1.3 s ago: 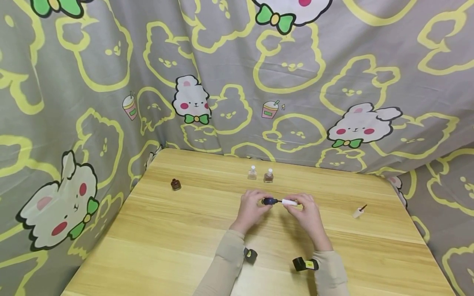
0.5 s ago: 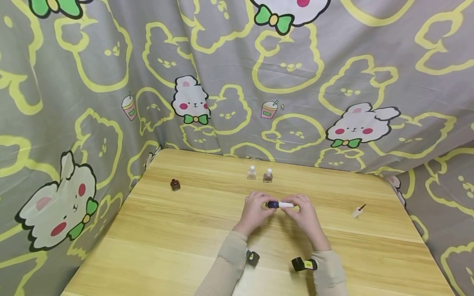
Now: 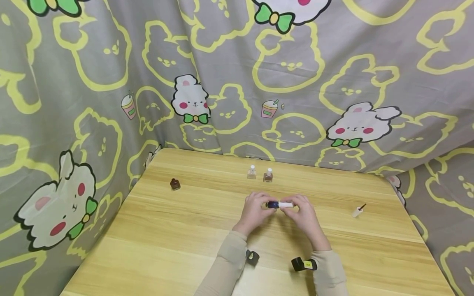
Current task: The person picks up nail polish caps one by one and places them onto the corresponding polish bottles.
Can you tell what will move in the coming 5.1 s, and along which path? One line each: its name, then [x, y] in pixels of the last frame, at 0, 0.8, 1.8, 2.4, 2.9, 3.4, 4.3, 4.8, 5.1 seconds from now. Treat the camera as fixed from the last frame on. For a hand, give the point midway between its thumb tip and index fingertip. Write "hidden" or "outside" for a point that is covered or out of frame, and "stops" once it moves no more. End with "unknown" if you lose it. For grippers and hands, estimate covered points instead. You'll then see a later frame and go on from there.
right hand: [283, 206] [288, 197] [284, 201] [285, 197] [285, 198] [285, 202] [285, 198] [283, 202] [285, 204]

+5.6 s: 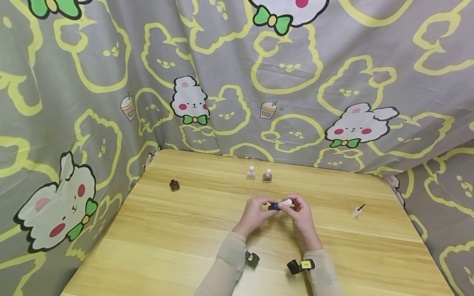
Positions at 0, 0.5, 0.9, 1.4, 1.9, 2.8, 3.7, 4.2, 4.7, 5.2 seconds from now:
dark blue nail polish bottle: [274, 206] [273, 205] [272, 205] [274, 206] [273, 206] [273, 206] [274, 207] [267, 202] [257, 196] [247, 193]
white cap of the blue polish: [285, 203] [283, 201] [282, 202] [285, 204] [284, 202] [283, 202] [285, 204] [277, 198] [264, 191] [253, 187]
left hand: [280, 208] [278, 207] [277, 206] [279, 208] [279, 208] [278, 208] [280, 209] [272, 204] [260, 198] [250, 194]
right hand: [283, 204] [282, 199] [281, 201] [284, 206] [282, 200] [282, 204] [285, 205] [288, 202] [298, 200] [313, 199]

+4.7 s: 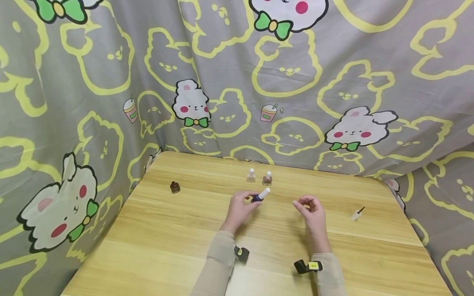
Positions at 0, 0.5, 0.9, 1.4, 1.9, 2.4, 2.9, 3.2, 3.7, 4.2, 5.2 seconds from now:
dark blue nail polish bottle: [257, 198] [247, 195] [242, 193] [237, 190] [236, 184] [235, 180] [234, 177] stops
white cap of the blue polish: [264, 193] [253, 189] [246, 186] [240, 184] [238, 179] [236, 173] [234, 171] [235, 170] stops
left hand: [261, 200] [251, 196] [244, 194] [239, 191] [237, 186] [236, 180] [235, 178] [235, 177] [238, 176] [238, 176] [227, 181]
right hand: [298, 202] [313, 201] [325, 201] [339, 202] [358, 206] [374, 212] [381, 219] [379, 220] [374, 218] [372, 218] [359, 215]

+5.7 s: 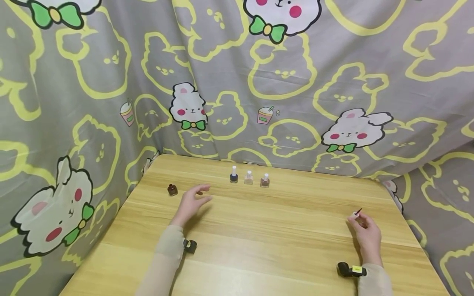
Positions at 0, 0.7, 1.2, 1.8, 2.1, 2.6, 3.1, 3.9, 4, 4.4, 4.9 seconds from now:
dark red nail polish bottle: [173, 190] [173, 190] [173, 190] [173, 190] [173, 190] [173, 190] [173, 190] [178, 190] [180, 190] [191, 190] [211, 187]
white cap with red brush: [354, 216] [355, 216] [354, 216] [351, 213] [348, 210] [344, 206] [341, 204] [332, 203] [331, 203] [324, 203] [314, 202]
left hand: [210, 193] [195, 195] [184, 194] [167, 192] [163, 192] [166, 189] [170, 189] [177, 191] [179, 191] [191, 190] [212, 188]
right hand: [355, 217] [355, 217] [355, 217] [351, 214] [349, 211] [346, 207] [342, 205] [334, 204] [333, 203] [326, 203] [314, 201]

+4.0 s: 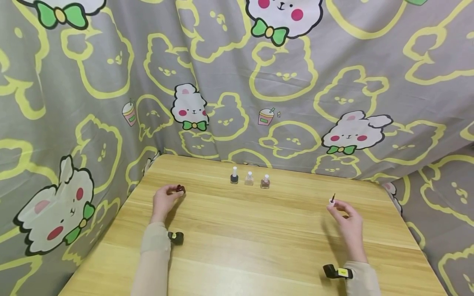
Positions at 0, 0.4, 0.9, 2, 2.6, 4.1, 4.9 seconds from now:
dark red nail polish bottle: [181, 190] [192, 190] [212, 187] [248, 192] [255, 199] [261, 205] [267, 210]
white cap with red brush: [331, 204] [325, 204] [315, 203] [296, 200] [287, 203] [283, 207] [281, 208]
left hand: [179, 191] [192, 191] [213, 188] [250, 194] [259, 200] [266, 207] [273, 211]
right hand: [333, 204] [326, 205] [315, 202] [295, 200] [285, 204] [280, 208] [278, 211]

